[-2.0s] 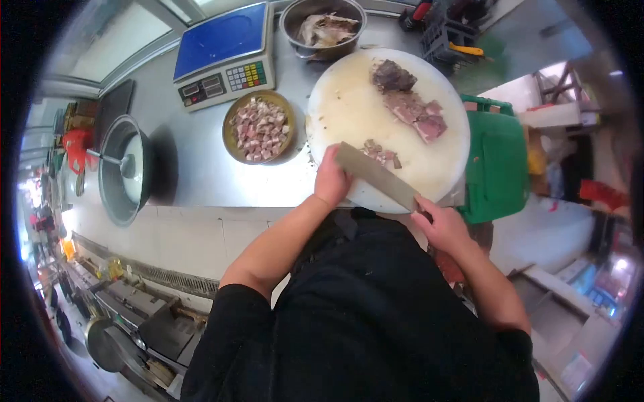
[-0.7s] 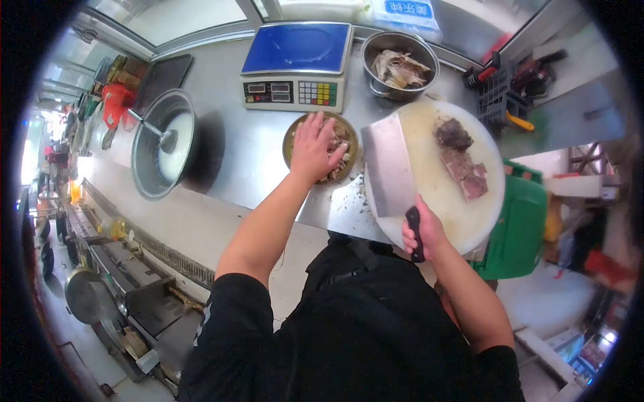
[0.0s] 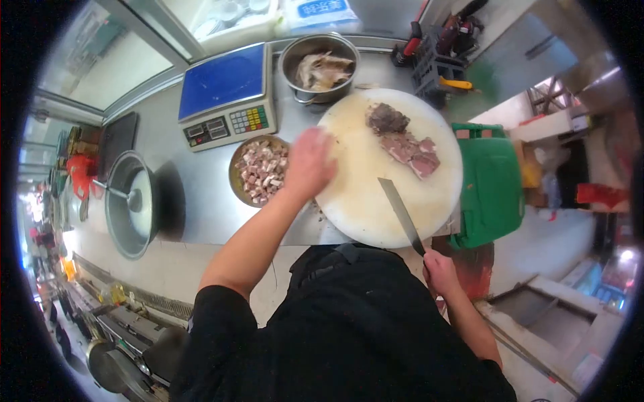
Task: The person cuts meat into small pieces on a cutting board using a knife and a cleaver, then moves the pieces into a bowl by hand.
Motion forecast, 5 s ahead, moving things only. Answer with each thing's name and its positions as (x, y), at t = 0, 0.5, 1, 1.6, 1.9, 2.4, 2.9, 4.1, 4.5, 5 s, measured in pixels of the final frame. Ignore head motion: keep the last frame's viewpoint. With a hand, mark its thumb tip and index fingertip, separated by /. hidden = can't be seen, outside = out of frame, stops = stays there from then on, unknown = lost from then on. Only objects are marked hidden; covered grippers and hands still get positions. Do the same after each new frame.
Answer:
steel cleaver with black handle: (401, 214) (454, 220) (389, 221) (389, 202) (380, 201) (359, 209) (351, 212) (349, 213) (358, 208) (393, 201)
long strip of cooked meat: (399, 151) (395, 178) (360, 192) (360, 205) (356, 203) (355, 202) (354, 202) (354, 201) (350, 214) (358, 202)
left hand: (333, 161)/(329, 136) (392, 196)/(400, 189) (347, 220)/(356, 208) (346, 221)/(361, 208) (344, 221)/(357, 207) (348, 218)/(357, 204) (345, 224)/(352, 210) (338, 221)/(343, 211) (340, 223)/(346, 219) (352, 206)/(360, 188)
right hand: (425, 254)/(419, 251) (458, 261)/(449, 269) (424, 251)/(420, 247) (415, 231)/(414, 234) (409, 228)/(407, 232) (388, 233)/(390, 235) (384, 235)/(389, 241) (377, 235)/(379, 234) (388, 217)/(393, 240) (418, 225)/(413, 244)

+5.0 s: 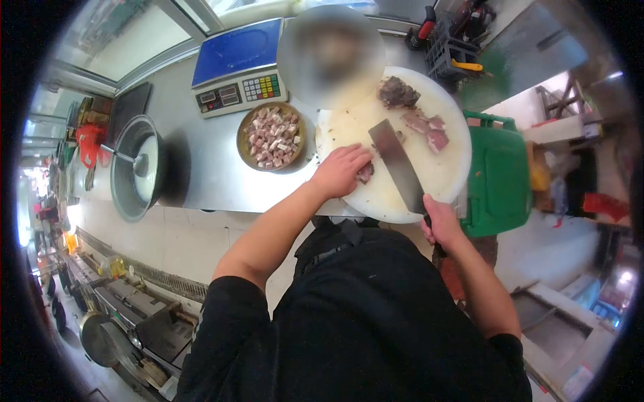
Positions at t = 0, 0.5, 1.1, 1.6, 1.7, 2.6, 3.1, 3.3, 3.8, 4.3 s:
steel cleaver with black handle: (399, 170) (388, 181) (374, 174) (364, 173) (361, 166) (361, 181) (363, 183) (358, 172) (368, 179) (399, 194)
long strip of cooked meat: (364, 172) (368, 179) (368, 178) (367, 177) (368, 177) (366, 177) (372, 173) (372, 171) (370, 173) (380, 171)
left hand: (358, 174)/(367, 156) (368, 196)/(366, 176) (369, 192)/(371, 175) (366, 193)/(363, 176) (367, 193)/(363, 175) (365, 192)/(362, 180) (365, 195)/(357, 187) (365, 195)/(358, 187) (363, 193)/(355, 172) (385, 175)/(376, 153)
right hand: (424, 196)/(418, 217) (411, 210)/(408, 218) (398, 204)/(397, 208) (389, 203)/(389, 207) (385, 195)/(386, 200) (391, 209)/(394, 221) (389, 198)/(399, 221) (384, 190)/(394, 212) (399, 212)/(398, 206) (423, 207)/(425, 240)

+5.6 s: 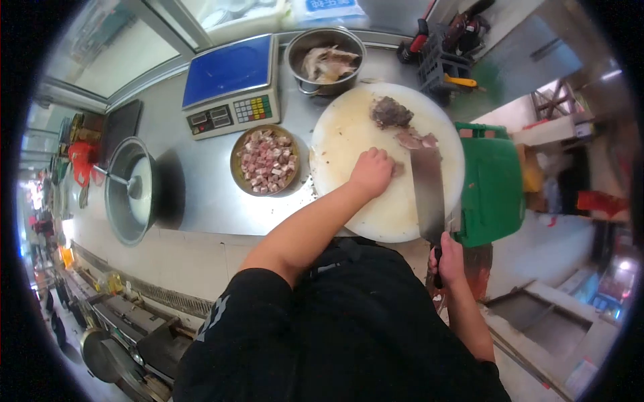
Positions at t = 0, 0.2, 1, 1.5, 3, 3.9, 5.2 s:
steel cleaver with black handle: (429, 197) (423, 205) (376, 214) (369, 207) (390, 207) (371, 191) (392, 200)
short slab of cooked meat: (391, 167) (386, 210) (365, 204) (363, 202) (366, 194) (358, 187) (357, 185)
left hand: (386, 172)/(384, 165) (378, 211)/(383, 207) (355, 218)/(363, 206) (358, 217)/(363, 207) (363, 204)/(365, 188) (359, 199)/(358, 184) (370, 207)/(366, 195)
right hand: (444, 232)/(436, 253) (440, 238)/(434, 256) (406, 243)/(403, 243) (396, 233)/(397, 237) (415, 238)/(412, 237) (398, 220)/(397, 224) (417, 234)/(412, 238)

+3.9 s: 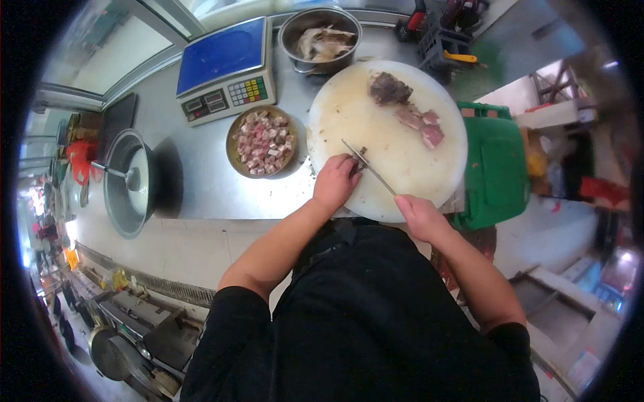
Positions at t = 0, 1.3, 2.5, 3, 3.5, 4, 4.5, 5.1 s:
steel cleaver with black handle: (370, 169) (392, 177) (410, 189) (404, 198) (398, 199) (399, 194) stops
left hand: (359, 177)/(357, 162) (370, 185)/(366, 173) (373, 181)/(372, 176) (372, 186)/(367, 182) (369, 180)/(370, 171) (369, 175)/(366, 164) stops
right hand: (399, 198)/(398, 203) (420, 212)/(414, 217) (433, 223)/(426, 235) (431, 232)/(425, 240) (425, 230)/(421, 227) (426, 220)/(425, 230) (430, 225)/(427, 234) (427, 219)/(423, 233)

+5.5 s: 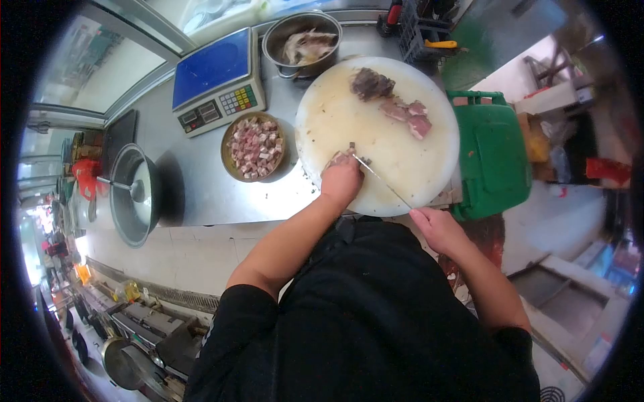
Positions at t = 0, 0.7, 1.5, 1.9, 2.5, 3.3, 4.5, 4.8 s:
steel cleaver with black handle: (384, 183) (381, 180) (344, 165) (350, 176) (346, 176) (334, 170) (342, 181) (329, 170)
left hand: (355, 173)/(351, 153) (283, 195)/(277, 193) (338, 175)/(338, 160) (338, 174)/(336, 163) (335, 176)/(330, 166) (332, 178)/(328, 173) stops
right hand: (413, 211)/(414, 217) (411, 209)/(410, 210) (372, 190)/(380, 198) (380, 203)/(384, 208) (375, 201)/(382, 211) (362, 192)/(373, 202) (370, 206)/(375, 212) (358, 195)/(364, 201)

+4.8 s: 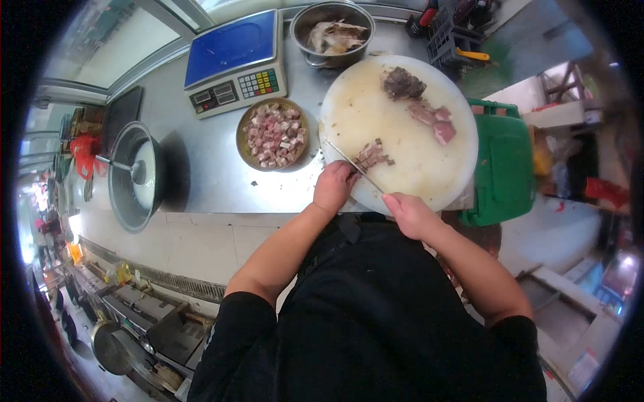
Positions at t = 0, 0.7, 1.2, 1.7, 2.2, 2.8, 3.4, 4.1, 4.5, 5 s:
steel cleaver with black handle: (357, 168) (418, 173) (325, 142) (361, 148) (463, 180) (413, 176) (399, 163) (386, 180) (353, 151) (400, 168)
short slab of cooked meat: (367, 159) (391, 144) (298, 121) hidden hidden hidden hidden hidden hidden hidden
pink meat piece with white fat: (438, 125) (438, 125) (438, 125) (438, 125) (438, 127) (387, 154) (372, 163) (366, 166) (368, 165) (373, 167)
left hand: (357, 178)/(352, 173) (396, 168)/(390, 138) (307, 121)/(294, 109) (303, 127)/(292, 109) (428, 126)/(434, 113) (385, 163)/(374, 156) (368, 179)/(377, 167) (365, 178)/(372, 170) (362, 179)/(370, 169) (372, 180)/(371, 164)
right hand: (386, 196)/(388, 202) (442, 189)/(440, 224) (353, 153)/(351, 187) (390, 173)/(392, 201) (467, 219)/(459, 235) (438, 212)/(433, 216) (423, 191)/(420, 199) (417, 210)/(414, 213) (386, 184)/(387, 188) (424, 201)/(420, 205)

